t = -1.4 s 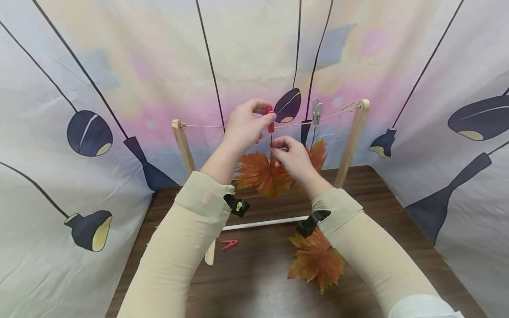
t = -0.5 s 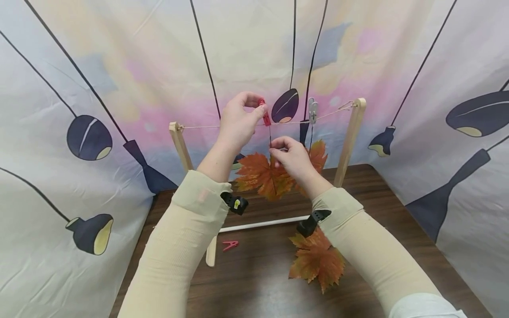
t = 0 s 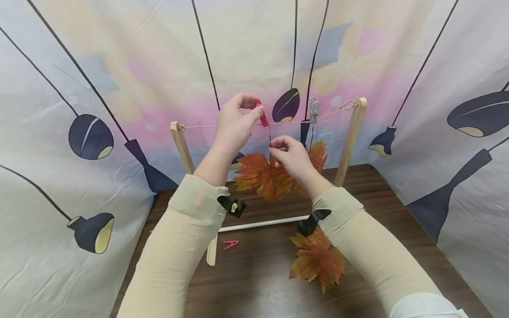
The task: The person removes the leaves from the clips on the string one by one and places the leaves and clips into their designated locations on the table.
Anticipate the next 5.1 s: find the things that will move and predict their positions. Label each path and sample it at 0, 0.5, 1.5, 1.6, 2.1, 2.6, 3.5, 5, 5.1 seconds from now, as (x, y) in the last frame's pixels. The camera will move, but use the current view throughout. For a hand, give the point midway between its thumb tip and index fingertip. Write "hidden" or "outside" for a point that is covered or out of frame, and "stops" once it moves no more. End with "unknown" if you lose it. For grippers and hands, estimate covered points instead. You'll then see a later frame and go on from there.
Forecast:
red clothespin: (262, 113) (258, 121) (248, 137) (247, 138) (244, 141) (239, 148) (235, 160) (238, 189) (238, 191)
orange maple leaf: (264, 176) (262, 178) (253, 187) (252, 189) (249, 194) (244, 201) (249, 209) (266, 220) (267, 224)
left hand: (256, 104) (251, 112) (241, 126) (241, 127) (237, 130) (231, 139) (227, 153) (230, 182) (230, 184)
right hand: (263, 147) (261, 149) (252, 161) (252, 161) (249, 167) (245, 177) (256, 183) (275, 194) (275, 195)

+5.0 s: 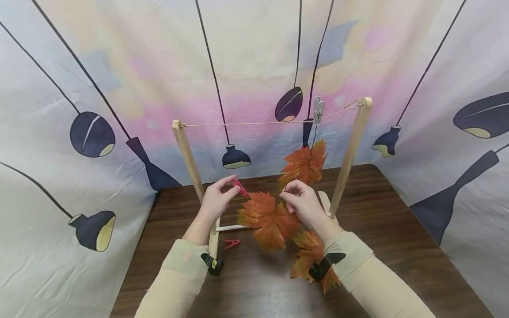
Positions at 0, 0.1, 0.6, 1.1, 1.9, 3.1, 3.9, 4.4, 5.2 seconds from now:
red clothespin: (239, 188) (240, 191) (245, 200) (244, 205) (241, 216) (239, 234) (238, 246) (234, 253) (231, 255)
orange maple leaf: (268, 220) (269, 224) (272, 226) (282, 224) (289, 226) (300, 228) (304, 231) (306, 232) (309, 235)
left hand: (232, 181) (232, 184) (236, 195) (235, 203) (232, 214) (230, 233) (228, 248) (224, 255) (219, 258)
right hand: (277, 194) (277, 195) (285, 198) (296, 200) (306, 202) (319, 209) (323, 211) (325, 212) (327, 214)

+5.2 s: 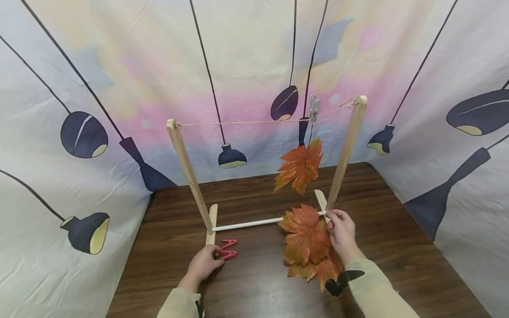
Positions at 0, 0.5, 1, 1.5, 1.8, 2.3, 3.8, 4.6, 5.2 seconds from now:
orange maple leaf: (305, 233) (308, 237) (309, 242) (310, 248) stops
left hand: (216, 259) (217, 261) (217, 256) (221, 246) (221, 242) (223, 242) (228, 229) (231, 211) (235, 192)
right hand: (324, 213) (327, 217) (327, 221) (328, 227) (329, 228) (330, 230) (338, 225) (336, 218) (332, 204)

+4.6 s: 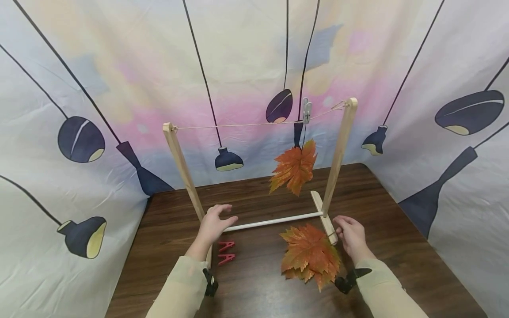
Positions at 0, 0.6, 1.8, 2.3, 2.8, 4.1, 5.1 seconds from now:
left hand: (228, 213) (232, 193) (243, 168) (245, 161) (248, 150) (260, 133) (261, 119)
right hand: (331, 218) (328, 204) (324, 180) (322, 174) (320, 168) (315, 160) (311, 149)

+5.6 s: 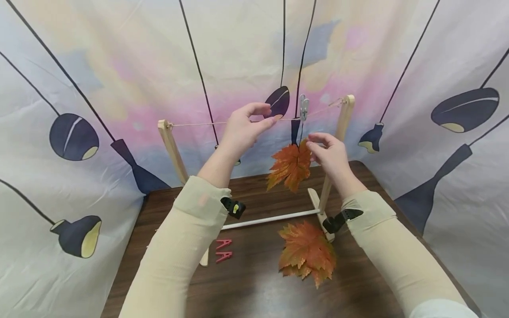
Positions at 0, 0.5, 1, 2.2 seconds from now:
left hand: (270, 112) (274, 109) (276, 105) (295, 99)

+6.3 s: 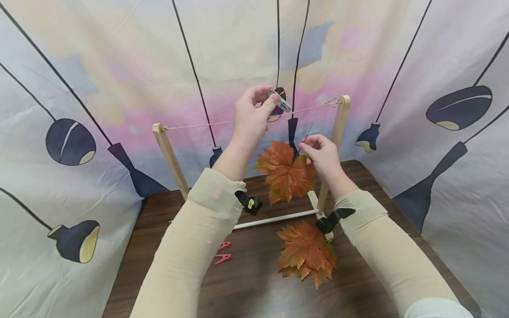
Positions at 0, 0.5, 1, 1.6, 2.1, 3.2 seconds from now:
gray clothespin: (281, 102) (285, 111) (283, 126) (280, 139) (276, 148) (259, 173)
orange maple leaf: (285, 171) (287, 176) (288, 180) (288, 183) (290, 187) (290, 200)
left hand: (270, 90) (275, 98) (275, 115) (271, 126) (268, 140) (251, 166)
right hand: (296, 143) (298, 147) (300, 151) (301, 155) (303, 161) (307, 175)

